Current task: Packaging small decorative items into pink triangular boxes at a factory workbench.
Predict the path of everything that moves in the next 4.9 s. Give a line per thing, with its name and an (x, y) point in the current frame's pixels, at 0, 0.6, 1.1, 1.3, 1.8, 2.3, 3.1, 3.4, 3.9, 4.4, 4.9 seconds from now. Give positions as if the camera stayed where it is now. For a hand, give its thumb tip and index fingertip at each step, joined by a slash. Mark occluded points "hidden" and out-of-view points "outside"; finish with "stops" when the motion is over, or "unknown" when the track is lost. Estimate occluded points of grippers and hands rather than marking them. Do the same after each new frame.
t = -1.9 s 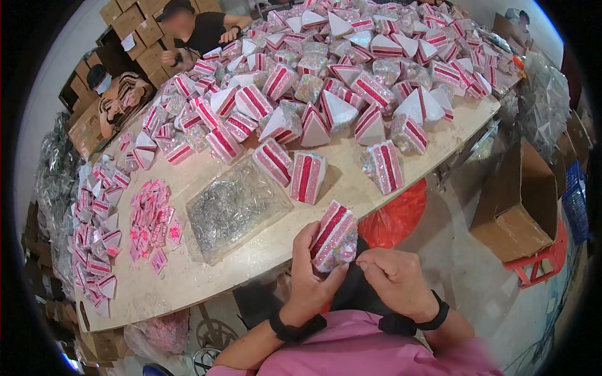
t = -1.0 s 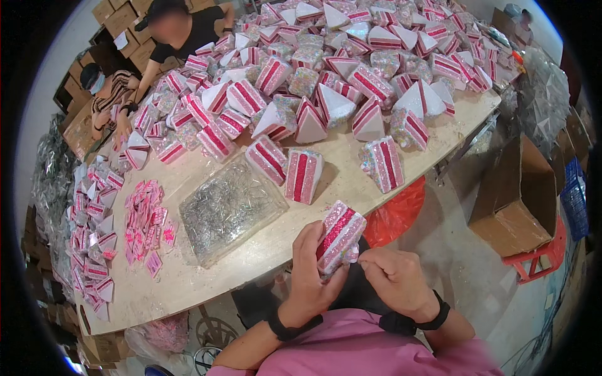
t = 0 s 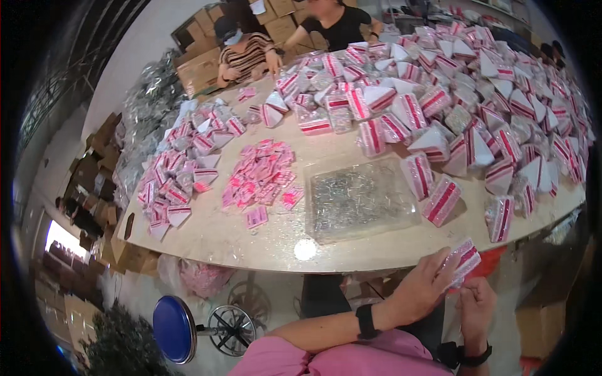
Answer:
pink glitter cake-slice ornament: (460, 263) (445, 268) (206, 162) (184, 181) (193, 215) stops
small pink paper tag: (257, 217) (257, 217) (257, 217) (257, 217) (261, 217) (250, 221) (211, 236) (293, 252) (326, 259) stops
left hand: (443, 287)/(457, 254) (432, 298)/(446, 260) (211, 184)/(212, 170) (205, 196)/(196, 183) (258, 231)/(251, 211) (256, 235)/(246, 220) (221, 244)/(213, 229) (301, 274)/(294, 245) (331, 281)/(326, 253) stops
right hand: (463, 291)/(463, 290) (449, 288)/(453, 285) (435, 289)/(434, 291) (424, 287)/(422, 289) (371, 213)/(370, 209) (360, 201)/(357, 201) (362, 179)/(364, 177) (366, 178)/(368, 180) (370, 181)/(372, 181) (368, 189)/(372, 187) (364, 188)/(368, 186)

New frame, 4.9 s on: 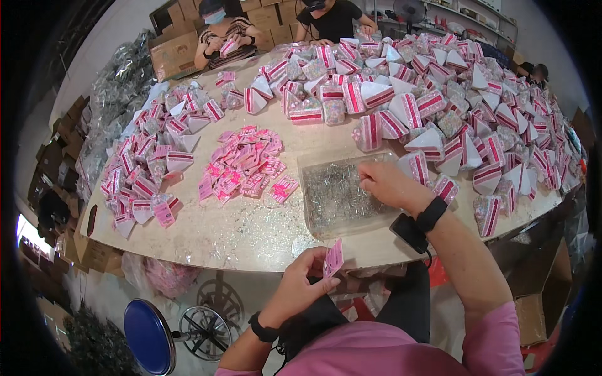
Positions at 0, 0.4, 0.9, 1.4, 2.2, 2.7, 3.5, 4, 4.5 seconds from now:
small pink paper tag: (333, 258) (332, 259) (332, 258) (334, 256) (380, 246) (408, 255) (422, 292) (439, 298) hidden
small metal pin: hidden hidden hidden (365, 180) (394, 235) (400, 240) (400, 273) (427, 273) (455, 277)
left hand: (338, 281)/(330, 252) (337, 281)/(330, 253) (338, 281)/(331, 254) (338, 279)/(326, 248) (365, 271)/(359, 238) (380, 275)/(375, 252) (406, 280)/(410, 247) (422, 278)/(417, 280) (455, 276)/(448, 285)
right hand: (365, 183)/(369, 181) (364, 185)/(368, 187) (363, 183)/(366, 180) (370, 183)/(371, 181) (399, 239)/(401, 231) (403, 236)/(402, 235) (404, 268)/(399, 274) (429, 276)/(426, 271) (454, 288)/(457, 280)

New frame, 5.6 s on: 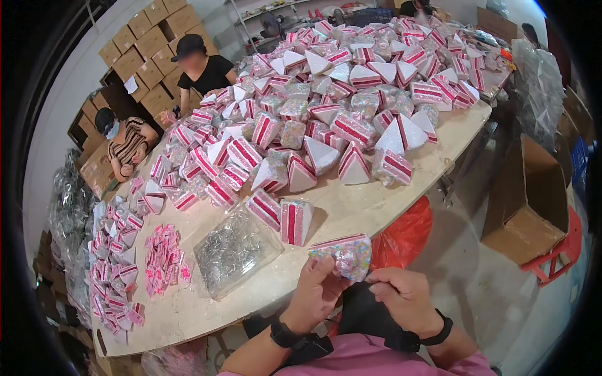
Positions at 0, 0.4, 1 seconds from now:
pink glitter cake-slice ornament: (342, 257) (325, 258) (319, 259)
small metal pin: (367, 282) (345, 281) (343, 279)
left hand: (328, 256)/(339, 246) (322, 267)/(319, 251) (328, 273)/(309, 250)
right hand: (374, 288)/(370, 279) (353, 286)/(351, 276) (352, 284)/(350, 277)

